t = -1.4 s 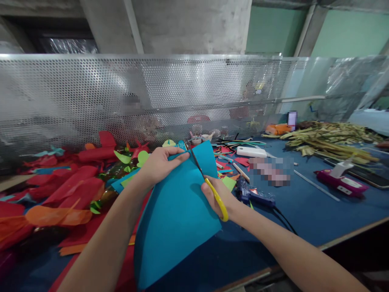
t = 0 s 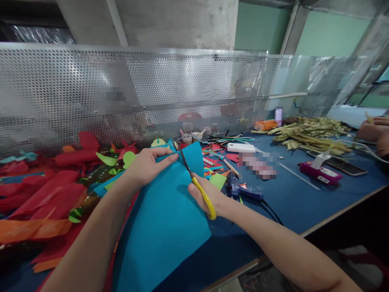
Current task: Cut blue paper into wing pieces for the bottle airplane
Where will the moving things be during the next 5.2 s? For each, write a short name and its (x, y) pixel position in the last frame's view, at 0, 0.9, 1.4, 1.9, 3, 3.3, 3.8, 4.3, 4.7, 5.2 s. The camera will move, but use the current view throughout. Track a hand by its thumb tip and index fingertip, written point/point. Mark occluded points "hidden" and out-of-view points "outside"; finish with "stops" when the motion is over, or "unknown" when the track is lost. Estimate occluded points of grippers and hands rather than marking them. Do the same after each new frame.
left hand: (180, 156)/(179, 159) (180, 156)/(180, 161) (179, 156)/(179, 161) (180, 156)/(180, 160) (180, 157)/(179, 159) (180, 156)/(179, 159) (179, 156)/(180, 162) (179, 156)/(175, 164) (179, 156)/(173, 160) (179, 157)/(171, 155)
right hand: (179, 186)/(190, 190) (184, 183)/(188, 190) (187, 182)/(191, 191) (186, 182)/(193, 192) (185, 182)/(191, 191) (185, 181)/(193, 190) (189, 182)/(194, 194) unknown

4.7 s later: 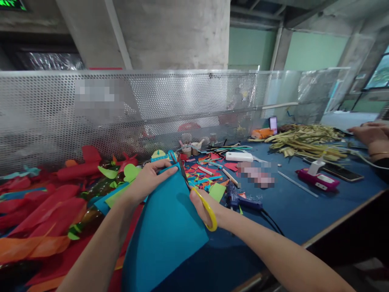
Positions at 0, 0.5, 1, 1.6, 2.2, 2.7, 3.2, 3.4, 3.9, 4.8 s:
large blue paper sheet: (165, 227) (164, 235) (168, 238) (168, 238) (165, 237) (164, 234) (164, 230) stops

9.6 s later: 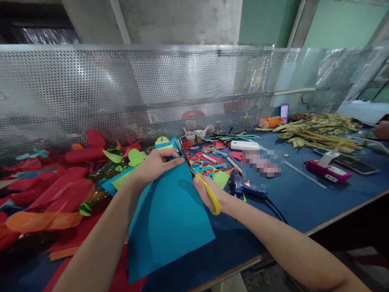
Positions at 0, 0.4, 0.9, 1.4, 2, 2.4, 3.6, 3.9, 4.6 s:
yellow and red handled scissors: (196, 175) (197, 176) (197, 175) (196, 175) (196, 176) (196, 175) (204, 161) (201, 174) (198, 178)
large blue paper sheet: (168, 214) (169, 215) (169, 217) (168, 215) (168, 215) (168, 214) (170, 206) (157, 196) (143, 184)
left hand: (189, 160)/(181, 163) (188, 160)/(181, 163) (187, 160)/(181, 163) (187, 160)/(181, 163) (186, 160)/(181, 163) (186, 160)/(181, 163) (167, 156)/(169, 151) (151, 157)/(156, 151) (180, 179)/(180, 178)
right hand: (189, 176)/(197, 188) (190, 176)/(196, 188) (191, 175)/(196, 189) (188, 177)/(196, 189) (189, 175)/(197, 189) (188, 175)/(197, 189) (186, 176)/(197, 175) (201, 184)/(201, 178) (201, 196)/(202, 191)

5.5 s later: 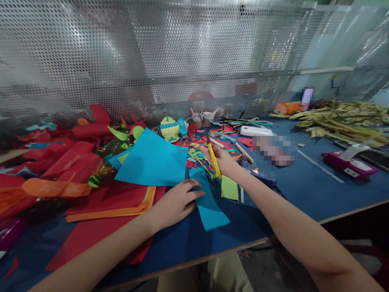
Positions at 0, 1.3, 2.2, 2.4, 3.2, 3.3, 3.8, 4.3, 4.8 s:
yellow and red handled scissors: (211, 150) (204, 163) stops
blue paper strip: (207, 200) (200, 205) (199, 199) (201, 197) stops
left hand: (194, 200)/(207, 196) (206, 227)/(207, 222) (201, 210)/(195, 184) (197, 201)/(190, 181) (200, 213)/(201, 213) (200, 213)/(201, 210) (199, 212)/(202, 204) (195, 216)/(202, 220) (196, 220)/(203, 226)
right hand: (199, 150)/(207, 157) (206, 167)/(204, 168) (210, 212)/(210, 207) (209, 204)/(210, 200) (206, 203)/(203, 199) (206, 203)/(202, 198) (206, 202)/(202, 196) (206, 202)/(202, 196) (206, 211)/(201, 195)

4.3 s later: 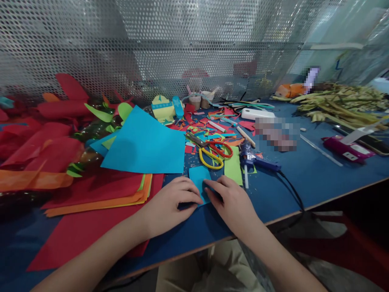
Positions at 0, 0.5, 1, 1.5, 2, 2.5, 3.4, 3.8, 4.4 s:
blue paper strip: (201, 182) (203, 183) (203, 182) (203, 183) (203, 183) (202, 183) (202, 186) (202, 189) (202, 190)
left hand: (197, 204)/(205, 208) (198, 208)/(205, 213) (199, 209)/(204, 212) (198, 210)/(206, 210) (198, 212)/(205, 211) (195, 213)/(202, 210) (195, 188)/(191, 168) (194, 190)/(196, 173) (193, 191)/(199, 179)
right hand: (207, 189)/(202, 183) (208, 198)/(203, 182) (209, 200)/(203, 179) (220, 199)/(205, 180) (212, 197)/(202, 181) (214, 199)/(203, 182) (210, 201)/(202, 182) (208, 197)/(209, 171) (208, 197)/(208, 168)

